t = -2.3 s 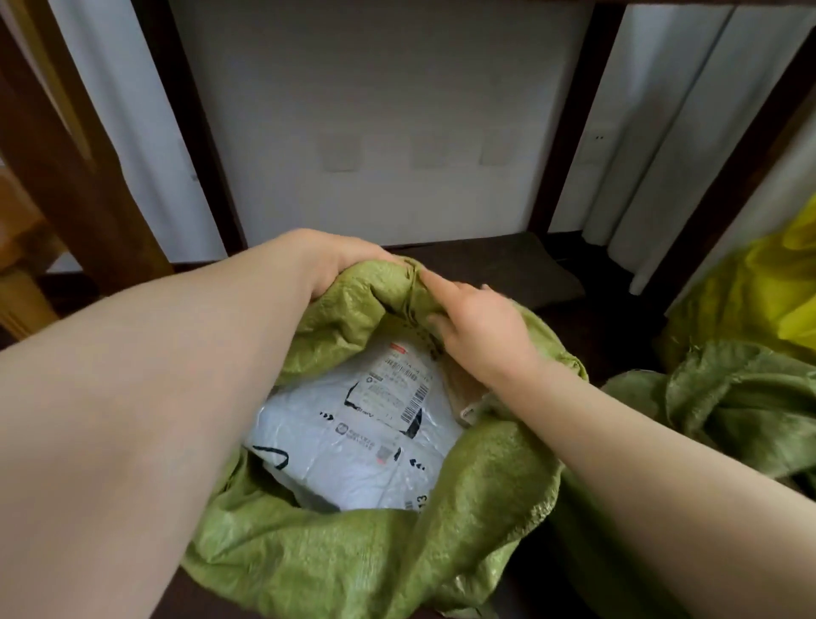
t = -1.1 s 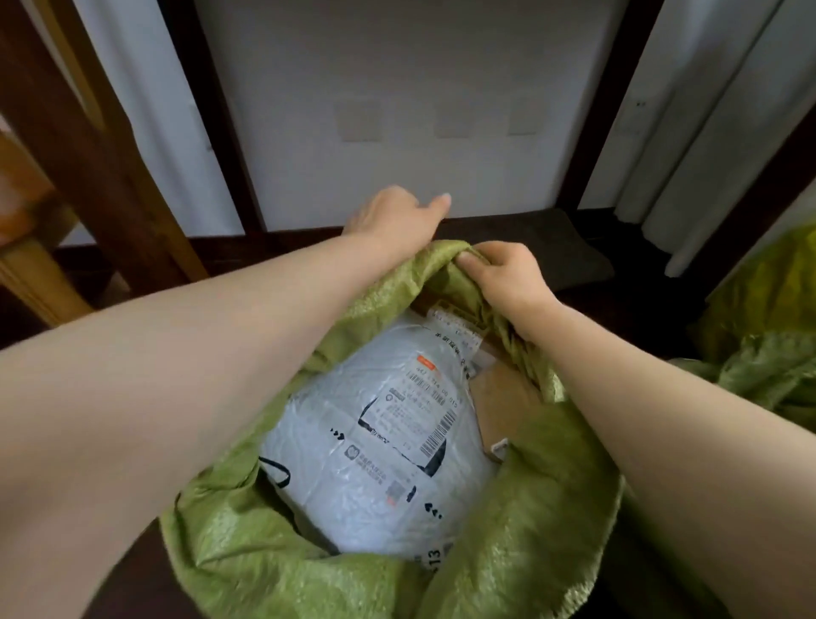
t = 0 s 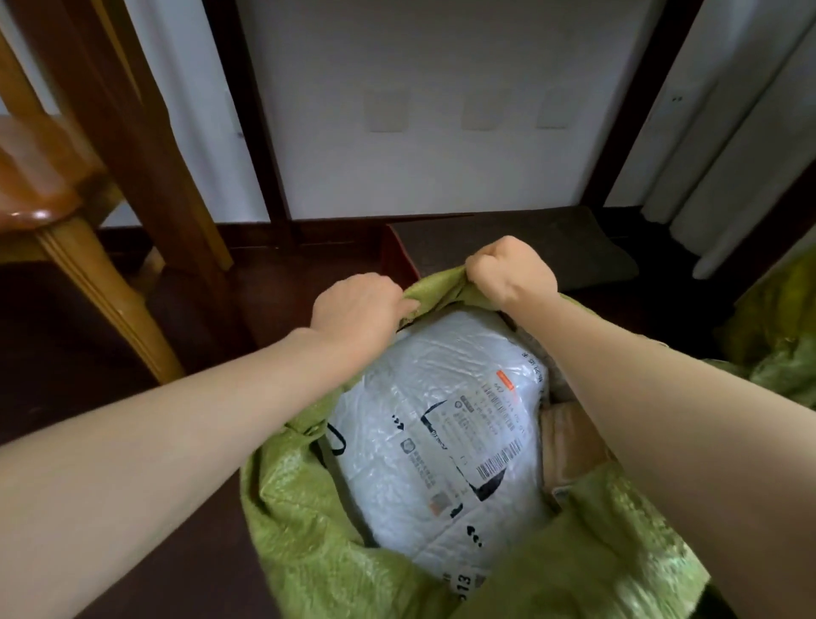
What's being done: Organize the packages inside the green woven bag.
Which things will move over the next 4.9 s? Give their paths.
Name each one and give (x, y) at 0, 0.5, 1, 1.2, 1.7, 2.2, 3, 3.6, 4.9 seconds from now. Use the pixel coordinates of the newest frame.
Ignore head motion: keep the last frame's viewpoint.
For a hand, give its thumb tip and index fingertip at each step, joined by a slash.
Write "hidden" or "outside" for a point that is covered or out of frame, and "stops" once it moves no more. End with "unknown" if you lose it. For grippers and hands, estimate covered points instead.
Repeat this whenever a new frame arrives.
green woven bag with parcels: (465, 466) (495, 477) (511, 469) (505, 466) (491, 466) (488, 470) (451, 398) (436, 364) (418, 335)
left hand: (419, 298)/(392, 307) (430, 251)/(405, 286) (393, 298)/(385, 322) (379, 285)/(387, 298) (382, 364)/(340, 342) (368, 324)/(345, 328) (336, 291)/(308, 302) (342, 289)/(353, 291) (331, 382)/(351, 367)
right hand: (477, 266)/(472, 283) (432, 277)/(426, 285) (457, 289)/(443, 244) (402, 299)/(389, 266) (469, 288)/(465, 280) (504, 303)/(509, 307) (439, 299)/(420, 281) (494, 325)/(553, 363) (487, 299)/(470, 341)

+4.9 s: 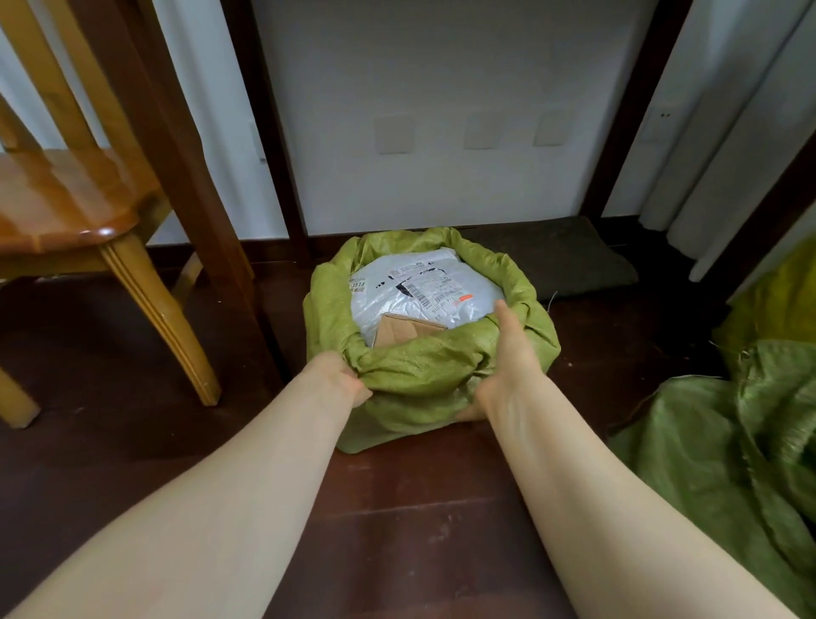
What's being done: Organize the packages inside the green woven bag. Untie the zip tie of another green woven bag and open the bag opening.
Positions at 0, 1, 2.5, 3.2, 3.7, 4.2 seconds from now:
green woven bag with parcels: (427, 338) (408, 352) (399, 350) (361, 344) stops
green woven bag with frayed top: (733, 459) (733, 459) (733, 459) (733, 459) outside outside
left hand: (350, 367)/(367, 357) (265, 349)/(293, 379) (266, 320)/(260, 356) (662, 312)/(665, 309) outside outside
right hand: (482, 291)/(471, 332) (515, 402)/(504, 404) (514, 313)/(510, 344) (731, 352)/(717, 350) outside outside

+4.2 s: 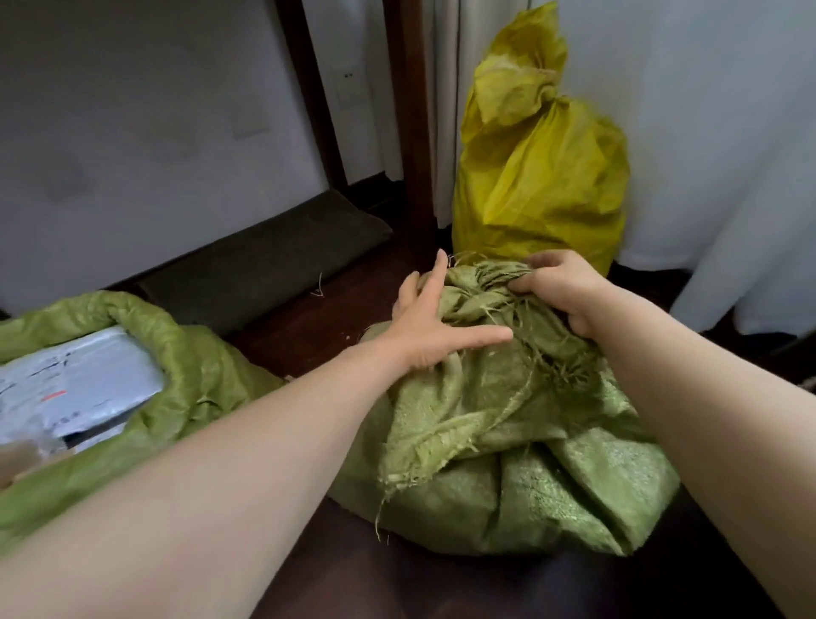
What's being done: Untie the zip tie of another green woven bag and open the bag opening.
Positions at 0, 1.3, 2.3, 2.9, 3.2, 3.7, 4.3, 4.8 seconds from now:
green woven bag with frayed top: (510, 415) (458, 419) (442, 430) (435, 433) (449, 446) (439, 436) (407, 439) (388, 423)
white zip tie: hidden (429, 320) (429, 320) (429, 320) (429, 320) (429, 320) (429, 320) (349, 332)
left hand: (511, 337)/(443, 249) (406, 313)/(412, 305) (354, 358)/(377, 310) (419, 312)/(477, 302) (340, 299)/(348, 301) (487, 373)/(448, 249) (413, 358)/(426, 314) (391, 320)/(397, 307)
right hand: (505, 287)/(510, 270) (467, 373)/(496, 309) (500, 333)/(479, 324) (446, 388)/(436, 359) (494, 360)/(462, 333) (464, 348)/(472, 314) (422, 357)/(416, 336) (399, 324)/(413, 309)

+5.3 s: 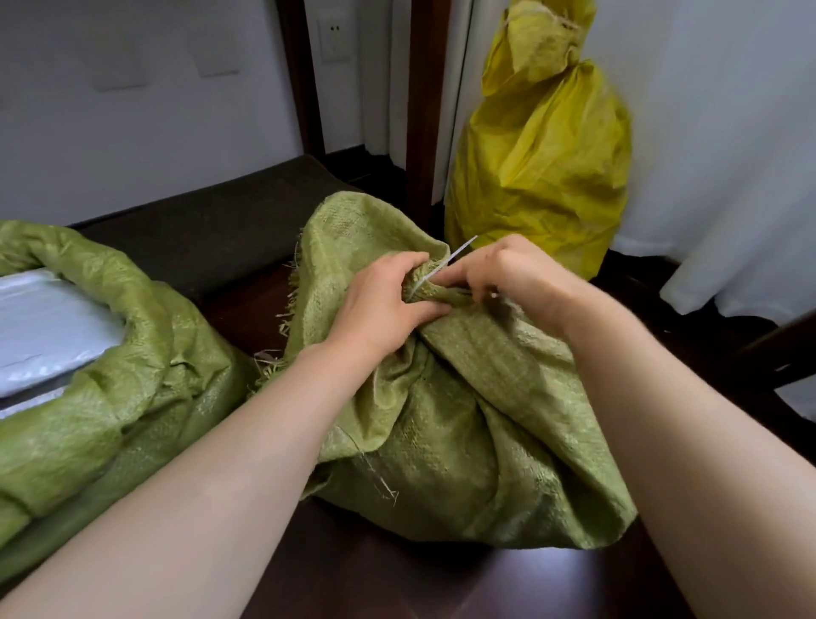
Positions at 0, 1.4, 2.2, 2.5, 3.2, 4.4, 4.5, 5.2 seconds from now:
white zip tie: (440, 265) hidden (467, 291) (470, 280) (469, 288) stops
left hand: (452, 305)/(430, 250) (459, 313)/(455, 263) (472, 318)/(460, 276) (477, 289)/(464, 273) (464, 293)/(462, 276) (466, 292)/(464, 288) (464, 293)/(463, 289) (465, 284)/(464, 283)
right hand: (465, 295)/(432, 292) (450, 291)/(463, 297) (475, 292)/(474, 285) (469, 278)/(468, 281) (478, 282)/(476, 291) (480, 288)/(478, 295) (475, 287)/(472, 297) (476, 279)/(475, 290)

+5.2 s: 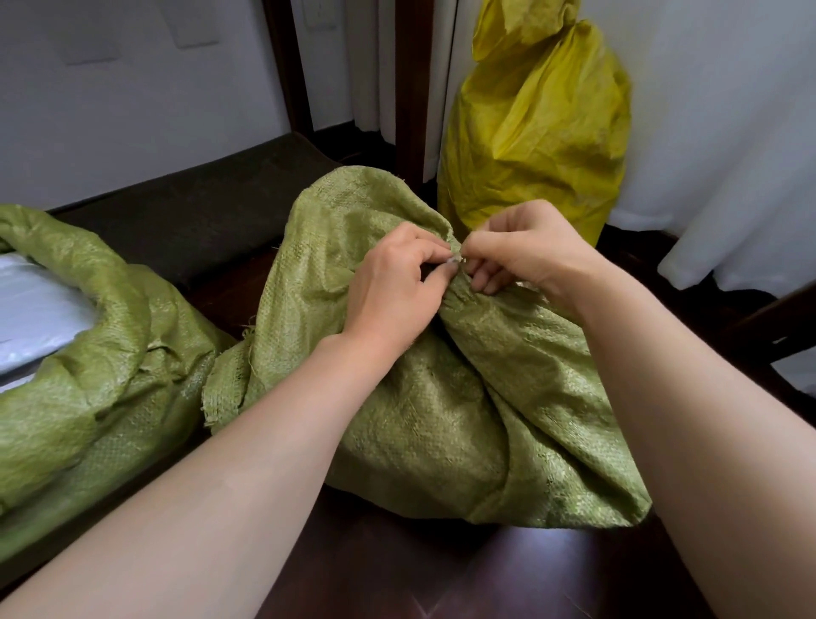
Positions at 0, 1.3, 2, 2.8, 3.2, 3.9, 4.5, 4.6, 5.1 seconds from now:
green woven bag with frayed top: (433, 364) (425, 368) (432, 366) (431, 366) (430, 365) (433, 365) (430, 366) (434, 369) outside
white zip tie: (456, 260) (443, 258) (445, 256) (450, 249) (452, 250) (453, 246) (450, 249) (464, 247) (480, 87)
left hand: (454, 259)/(453, 257) (445, 265)/(446, 265) (443, 260)/(446, 261) (443, 259)/(440, 260) (441, 257)/(443, 257) (440, 256)/(441, 253) (439, 252)/(437, 250) (432, 251)/(434, 246) (463, 165)/(455, 185)
right hand: (465, 253)/(464, 264) (444, 262)/(447, 270) (448, 250)/(449, 261) (451, 268)/(451, 246) (445, 263)/(444, 235) (526, 224)/(537, 166) (464, 242)/(454, 241) (485, 242)/(476, 238) (575, 66)/(562, 82)

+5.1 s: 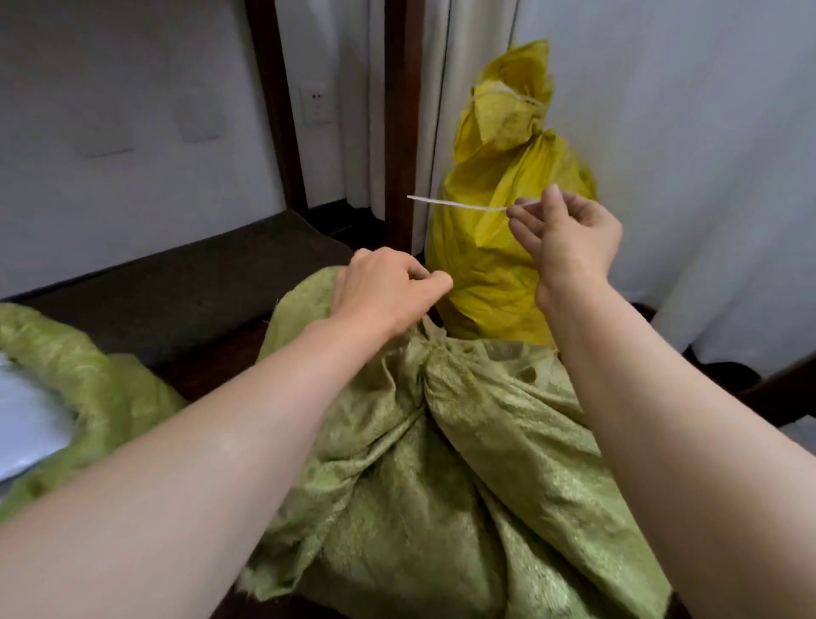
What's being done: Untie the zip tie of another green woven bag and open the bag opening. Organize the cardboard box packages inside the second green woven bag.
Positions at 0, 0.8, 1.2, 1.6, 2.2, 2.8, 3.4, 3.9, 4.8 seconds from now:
green woven bag with frayed top: (446, 459) (446, 459) (446, 459) (446, 459) (446, 459) (411, 419) (389, 387) (413, 406) (416, 428)
white zip tie: (462, 204) outside outside outside hidden hidden hidden hidden hidden
left hand: (448, 272)/(442, 285) outside outside outside (289, 125)/(305, 133) (315, 299)/(312, 301) (406, 287)/(410, 291) (444, 330)/(428, 320) (445, 387)/(419, 206)
right hand: (545, 188)/(534, 196) outside outside outside (436, 177)/(422, 189) (389, 329)/(396, 317) (457, 297)/(455, 290) (467, 308)/(492, 270) (524, 319)/(491, 302)

